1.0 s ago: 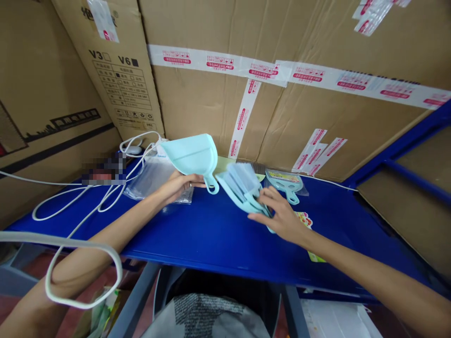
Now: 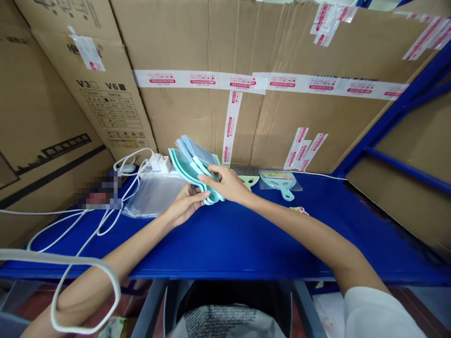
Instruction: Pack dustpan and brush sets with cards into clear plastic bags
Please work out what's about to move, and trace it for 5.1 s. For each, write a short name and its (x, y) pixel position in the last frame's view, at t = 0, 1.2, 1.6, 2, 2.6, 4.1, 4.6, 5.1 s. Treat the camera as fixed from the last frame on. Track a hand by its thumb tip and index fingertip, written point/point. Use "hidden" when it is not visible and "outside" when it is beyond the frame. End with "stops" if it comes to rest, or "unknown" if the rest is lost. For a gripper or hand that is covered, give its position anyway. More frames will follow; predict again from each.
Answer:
light blue dustpan: (187, 175) (189, 172) (192, 172) (192, 173) (210, 174) stops
light blue dustpan: (195, 170) (192, 166) (195, 167) (194, 168) (210, 170) stops
pair of light blue brushes: (202, 161) (240, 173) (244, 174) stops
left hand: (211, 193)/(208, 182) (204, 191)/(204, 184) (205, 189)/(201, 185) (198, 176)/(199, 181) (204, 189)/(202, 174) (207, 196)/(211, 179) (196, 185)/(202, 175) (192, 184)/(198, 176)
right hand: (197, 175)/(212, 181) (242, 170)/(243, 168) (204, 205)/(205, 198) (207, 185)/(207, 188) (210, 188)/(210, 186) (241, 207)/(238, 195) unknown

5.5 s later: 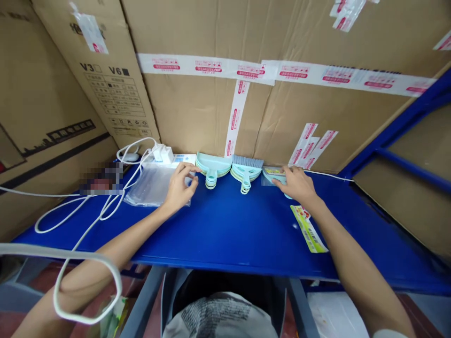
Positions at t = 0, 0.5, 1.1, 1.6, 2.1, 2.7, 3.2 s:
light blue dustpan: (278, 177) (283, 178) (299, 175) (286, 188) (257, 206) (251, 209) (244, 221)
light blue brush: (278, 175) (284, 176) (300, 173) (289, 184) (261, 200) (255, 204) (247, 217)
yellow-green label card: (274, 171) (281, 172) (294, 171) (271, 183) (246, 203) (245, 202) (235, 207)
clear plastic bag: (276, 177) (283, 179) (297, 175) (290, 195) (266, 214) (261, 217) (249, 230)
left hand: (197, 176)/(202, 171) (198, 176)/(202, 174) (196, 174)/(200, 172) (205, 183)/(209, 178) (216, 208)/(229, 200) (216, 203)/(229, 198) (211, 201)/(223, 203)
right hand: (275, 179)/(282, 173) (284, 187)/(287, 173) (321, 170)/(320, 166) (315, 168)/(313, 163) (277, 179)/(275, 176) (268, 184)/(266, 182) (260, 189)/(252, 199)

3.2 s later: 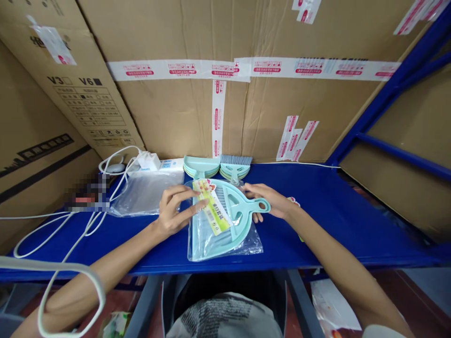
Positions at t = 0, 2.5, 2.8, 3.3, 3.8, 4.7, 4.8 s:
light blue dustpan: (224, 219) (124, 144) (128, 145) (136, 148) (142, 150) (205, 207) (203, 205)
light blue brush: (226, 214) (123, 139) (127, 140) (134, 144) (141, 145) (205, 203) (203, 201)
yellow-green label card: (212, 206) (100, 141) (104, 142) (112, 145) (122, 146) (190, 188) (190, 186)
clear plastic bag: (224, 227) (148, 190) (150, 195) (152, 192) (153, 192) (127, 198) (127, 198)
left hand: (197, 203)/(208, 204) (101, 154)/(110, 150) (103, 154)/(109, 149) (111, 157)/(116, 151) (120, 160)/(124, 155) (180, 196)/(194, 191) (181, 197)/(193, 190)
right hand: (244, 185)/(238, 197) (127, 203)/(136, 185) (125, 214)/(132, 192) (129, 210)/(138, 188) (130, 193)/(135, 177) (193, 194)/(196, 178) (196, 199)/(199, 175)

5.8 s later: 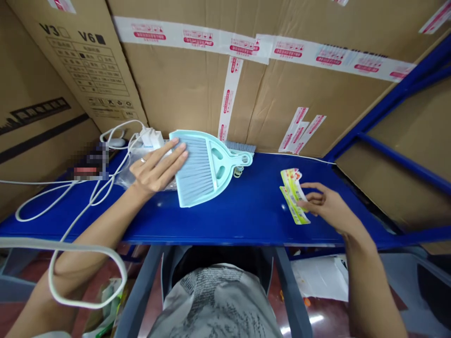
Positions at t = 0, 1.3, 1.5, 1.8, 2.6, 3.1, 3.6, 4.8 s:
light blue dustpan: (203, 169) (199, 166) (200, 167) (202, 170) (202, 139) (204, 151) (204, 153) (207, 149)
light blue brush: (206, 166) (204, 164) (204, 164) (208, 167) (210, 131) (204, 142) (197, 135) (239, 148)
yellow-green label card: (294, 189) (292, 207) (285, 205) (279, 201) stops
left hand: (177, 162)/(191, 157) (174, 160)/(185, 151) (175, 159)/(184, 152) (181, 163)/(192, 156) (166, 140)/(165, 127) (194, 165)/(204, 160) (195, 167)/(207, 160) (199, 173)/(209, 160)
right hand: (295, 200)/(301, 185) (282, 191)/(287, 186) (272, 190)/(278, 184) (270, 170)/(269, 163) (220, 150)/(217, 145) (203, 152)/(205, 153) (193, 145)/(202, 146) (235, 171)/(235, 153)

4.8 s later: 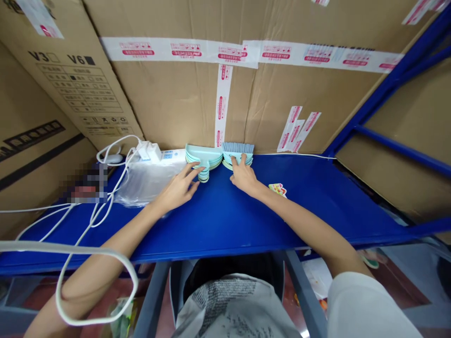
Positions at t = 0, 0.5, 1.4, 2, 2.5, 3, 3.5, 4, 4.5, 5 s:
left hand: (199, 182)/(208, 169) (200, 183)/(209, 169) (202, 184)/(209, 167) (196, 175)/(206, 164) (222, 198)/(233, 174) (195, 150)/(200, 142) (190, 154)/(198, 144) (188, 155)/(197, 147) (198, 159)/(204, 152) (204, 162)/(208, 157)
right hand: (235, 176)/(234, 158) (241, 174)/(236, 160) (268, 160)/(268, 148) (284, 158)/(278, 152) (284, 158)/(281, 151) (281, 155)/(278, 149) (285, 154)/(284, 148) (295, 154)/(297, 150) (305, 162)/(303, 156) (296, 161)/(294, 156)

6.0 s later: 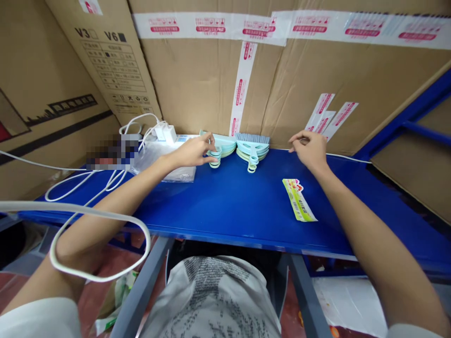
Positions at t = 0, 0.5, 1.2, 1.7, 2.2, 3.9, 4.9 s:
light blue dustpan: hidden (220, 143) (284, 200) (272, 193) (272, 193) (269, 194) (266, 192)
light blue dustpan: (221, 144) (220, 139) (251, 185) (251, 186) (216, 187) stops
left hand: (218, 162)/(213, 158) (216, 145)/(211, 146) (268, 252)/(258, 245) (270, 234)/(262, 228) (210, 226)/(214, 224) (178, 179)/(191, 173) (216, 201)/(233, 197)
right hand: (295, 143)/(290, 143) (305, 152)/(298, 152) (302, 150)/(294, 150) (299, 152)/(292, 154) (288, 156)/(281, 159) (269, 202)/(260, 183) (267, 201)/(261, 180)

